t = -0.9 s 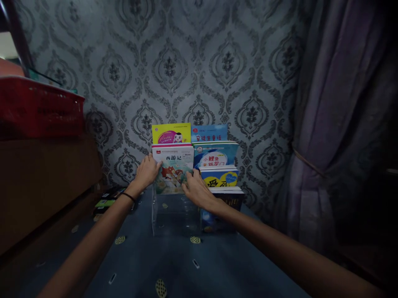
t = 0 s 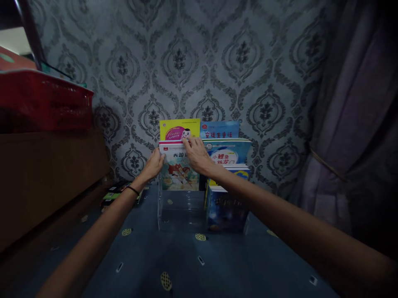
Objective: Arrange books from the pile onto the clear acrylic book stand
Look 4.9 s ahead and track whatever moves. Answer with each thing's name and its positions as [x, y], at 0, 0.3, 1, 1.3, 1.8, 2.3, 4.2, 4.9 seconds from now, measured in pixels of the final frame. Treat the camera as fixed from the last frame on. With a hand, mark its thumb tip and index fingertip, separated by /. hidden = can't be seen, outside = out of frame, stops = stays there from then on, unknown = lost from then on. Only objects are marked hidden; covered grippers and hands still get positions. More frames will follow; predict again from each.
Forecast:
left hand: [164, 155]/[165, 150] [163, 154]/[165, 151] [162, 158]/[166, 154] [163, 161]/[167, 155] [164, 161]/[167, 155] [181, 145]/[175, 132] [207, 183]/[212, 174] [128, 201]/[130, 198]
right hand: [190, 153]/[183, 139] [188, 162]/[179, 145] [192, 179]/[187, 168] [191, 176]/[189, 166] [192, 175]/[187, 169] [234, 161]/[230, 148] [245, 164]/[236, 170] [186, 263]/[178, 262]

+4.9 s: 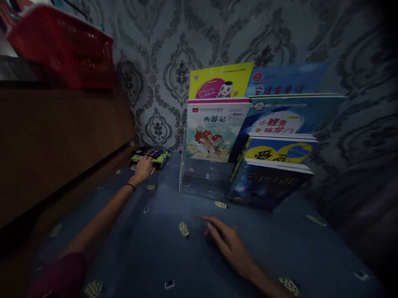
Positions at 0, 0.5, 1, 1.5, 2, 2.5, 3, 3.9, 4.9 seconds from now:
dark blue military and sports book: [147, 155] [152, 152] [150, 154] [147, 157] [142, 178] [155, 221] [166, 213] [158, 223] [182, 243]
lime green book: [153, 159] [153, 159] [153, 159] [153, 159] [153, 159] [153, 159] [158, 148] [147, 161] [147, 161]
right hand: [207, 223]/[197, 220] [193, 216]/[185, 218] [193, 217]/[184, 220] [193, 218]/[185, 224] [189, 218]/[183, 219] [175, 224]/[175, 214] [178, 222]/[174, 215] [177, 222]/[174, 215] [207, 232]/[208, 222]

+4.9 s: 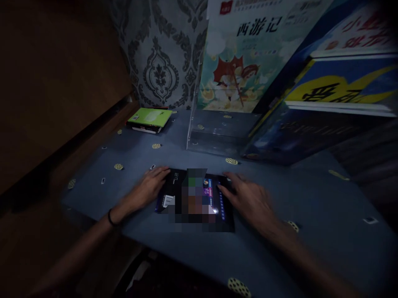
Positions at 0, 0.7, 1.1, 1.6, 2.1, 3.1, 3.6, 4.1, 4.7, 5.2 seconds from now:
dark blue military and sports book: [195, 197] [193, 195] [192, 195] [191, 195] [195, 193] [196, 195] [187, 178] [180, 196] [178, 193] [180, 192]
left hand: [165, 180]/[172, 171] [161, 173]/[166, 161] [164, 180]/[169, 168] [165, 181]/[171, 170] [203, 195]/[213, 187] [191, 217]/[211, 208] [178, 176]/[180, 170] [161, 177]/[162, 169] [164, 180]/[171, 171] [165, 179]/[170, 172]
right hand: [218, 185]/[218, 177] [162, 204]/[159, 200] [169, 193]/[166, 186] [217, 183]/[212, 176] [224, 185]/[215, 177] [225, 188]/[214, 181] [225, 186]/[217, 171] [203, 190]/[210, 200] [160, 172]/[160, 163] [199, 181]/[196, 169]

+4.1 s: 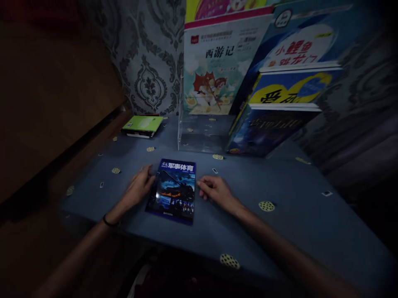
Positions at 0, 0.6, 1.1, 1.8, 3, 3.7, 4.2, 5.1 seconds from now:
left hand: [157, 175]/[157, 168] [159, 178]/[165, 170] [161, 177]/[165, 171] [178, 211]/[194, 209] [155, 181]/[164, 174] [162, 177]/[167, 169] [186, 189]/[189, 175] [165, 164]/[165, 160]
right hand: [193, 181]/[200, 190] [155, 171]/[155, 164] [190, 176]/[187, 166] [193, 175]/[188, 166] [166, 211]/[159, 206] [192, 187]/[186, 181] [194, 188]/[186, 182] [193, 183]/[197, 166]

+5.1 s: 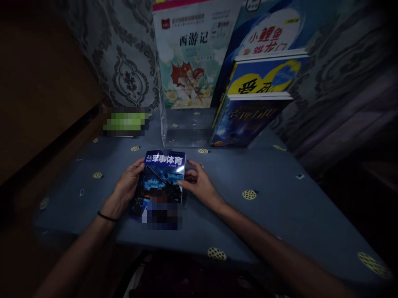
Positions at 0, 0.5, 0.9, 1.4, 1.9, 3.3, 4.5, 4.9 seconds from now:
dark blue military and sports book: [162, 184] [162, 197] [156, 191] [154, 195] [154, 195] [156, 184] [163, 188] [169, 191]
left hand: [149, 164]/[149, 159] [162, 168]/[165, 166] [155, 164]/[157, 159] [177, 193]/[174, 180] [173, 187]/[174, 183] [157, 214]/[161, 202] [146, 166]/[150, 170] [152, 165]/[158, 168]
right hand: [177, 180]/[182, 162] [178, 182]/[175, 185] [181, 177]/[180, 183] [183, 172]/[178, 180] [186, 165]/[175, 178] [178, 171]/[179, 164] [176, 163]/[173, 168] [180, 158]/[169, 167]

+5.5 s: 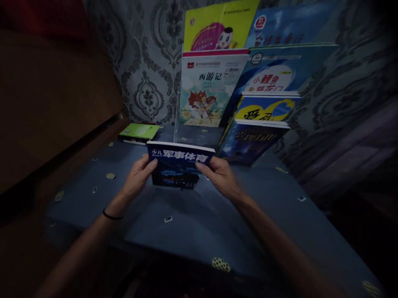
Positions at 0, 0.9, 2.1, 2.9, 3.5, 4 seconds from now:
dark blue military and sports book: [178, 167] [174, 209] [173, 209] [169, 198] stops
left hand: [158, 160]/[163, 157] [153, 223]/[167, 218] [152, 222]/[166, 218] [156, 173]/[152, 164] [177, 195]/[187, 187] [183, 230]/[186, 203]
right hand: [195, 164]/[186, 160] [176, 229]/[164, 215] [184, 266]/[169, 236] [184, 194]/[184, 194] [186, 191]/[186, 191] [188, 192]/[186, 187]

